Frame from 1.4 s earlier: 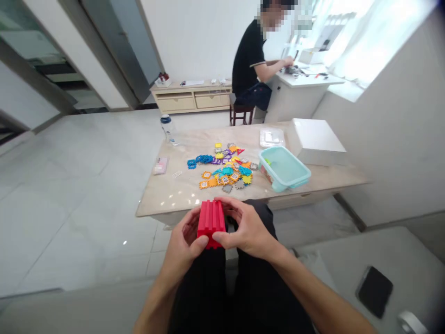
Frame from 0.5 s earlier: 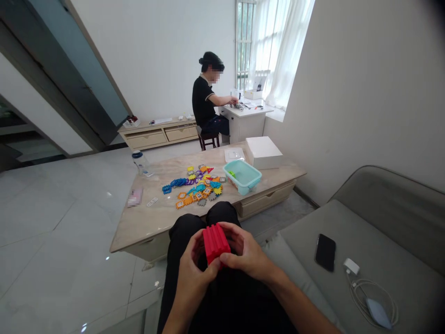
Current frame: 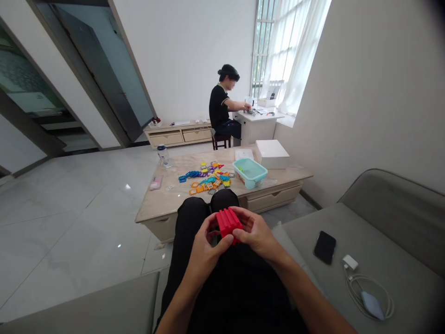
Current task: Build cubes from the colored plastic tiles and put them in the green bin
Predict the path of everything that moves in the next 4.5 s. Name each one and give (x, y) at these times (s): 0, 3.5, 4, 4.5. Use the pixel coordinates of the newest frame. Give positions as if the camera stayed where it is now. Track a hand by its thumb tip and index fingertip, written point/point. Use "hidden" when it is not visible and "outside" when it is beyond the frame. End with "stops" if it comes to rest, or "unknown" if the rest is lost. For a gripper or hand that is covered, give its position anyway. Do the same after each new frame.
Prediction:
red tile cube: (229, 225) (241, 165) stops
right hand: (231, 232)/(230, 209) (239, 164)/(240, 167) (239, 164)/(240, 166) (244, 155)/(243, 159)

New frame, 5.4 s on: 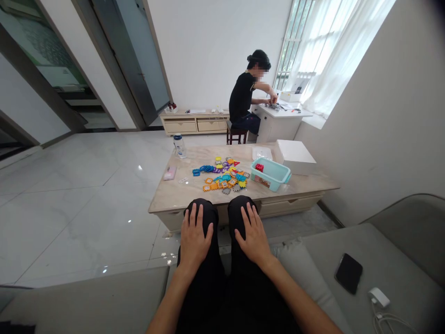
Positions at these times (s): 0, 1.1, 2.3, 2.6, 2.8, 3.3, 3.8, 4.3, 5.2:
blue plastic tile: hidden hidden hidden hidden hidden (201, 180) (194, 195) stops
blue plastic tile: hidden hidden hidden hidden hidden hidden hidden (204, 181) (186, 177)
left hand: (209, 223)/(202, 205) (203, 169)/(199, 166) (201, 198)/(203, 202) (199, 203)/(200, 204) (202, 207)/(205, 204) (202, 204)/(206, 204) (170, 197)/(171, 198) (190, 190)/(191, 190) (186, 175)/(188, 179)
right hand: (239, 230)/(241, 207) (223, 158)/(226, 157) (233, 188)/(230, 191) (224, 179)/(224, 181) (208, 180)/(208, 176) (202, 184)/(198, 180) (197, 196)/(192, 188) (208, 182)/(208, 179) (187, 183)/(185, 174)

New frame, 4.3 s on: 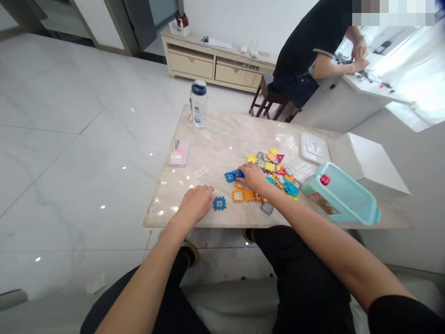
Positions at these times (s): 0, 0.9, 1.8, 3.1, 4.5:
blue plastic tile: (232, 176) (217, 185) (220, 204) stops
left hand: (215, 197)/(215, 195) (220, 185)/(221, 187) (186, 175)/(192, 174) (193, 176)/(197, 175) (222, 183)/(217, 184)
right hand: (237, 179)/(238, 173) (217, 195)/(215, 176) (219, 212)/(220, 202) (222, 212)/(221, 202) (224, 194)/(220, 182)

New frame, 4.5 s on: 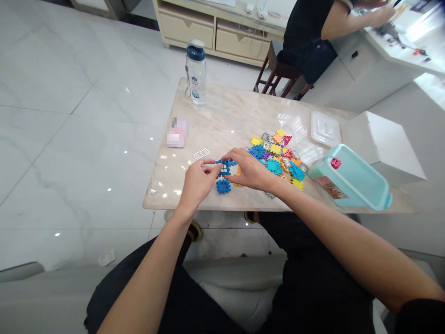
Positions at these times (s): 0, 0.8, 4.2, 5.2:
blue plastic tile: (225, 168) (224, 187) stops
left hand: (223, 164)/(218, 166) (189, 151)/(194, 155) (222, 160)/(220, 158) (201, 158)/(204, 158)
right hand: (226, 176)/(220, 163) (224, 192)/(221, 183) (294, 258)/(260, 260) (232, 165)/(233, 153)

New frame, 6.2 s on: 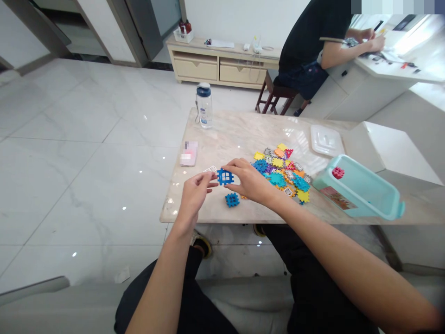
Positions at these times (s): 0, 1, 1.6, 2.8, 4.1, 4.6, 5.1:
blue plastic tile: (225, 176) (233, 200) (233, 200) (234, 199) (234, 199) hidden hidden
blue plastic tile: hidden hidden hidden hidden (236, 185) (237, 199) (234, 199)
left hand: (213, 171)/(215, 175) (195, 164)/(205, 170) (194, 164)/(203, 171) (256, 171)/(250, 164) (210, 178)/(209, 180) (195, 179)/(197, 176) (200, 177)/(203, 175)
right hand: (225, 185)/(219, 172) (236, 205)/(231, 197) (237, 205)/(233, 197) (289, 181)/(289, 178) (236, 193)/(232, 182) (239, 205)/(233, 196) (238, 205)/(232, 195)

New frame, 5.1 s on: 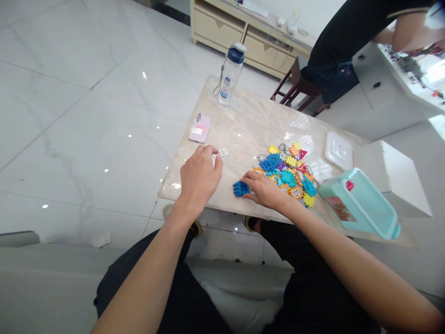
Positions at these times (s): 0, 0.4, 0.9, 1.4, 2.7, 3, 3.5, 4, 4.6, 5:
left hand: (217, 156)/(218, 156) (219, 154)/(220, 154) (221, 153)/(223, 154) (225, 154)/(227, 154) (226, 154)/(228, 155) (224, 155)/(227, 155) (231, 155)/(232, 155) stops

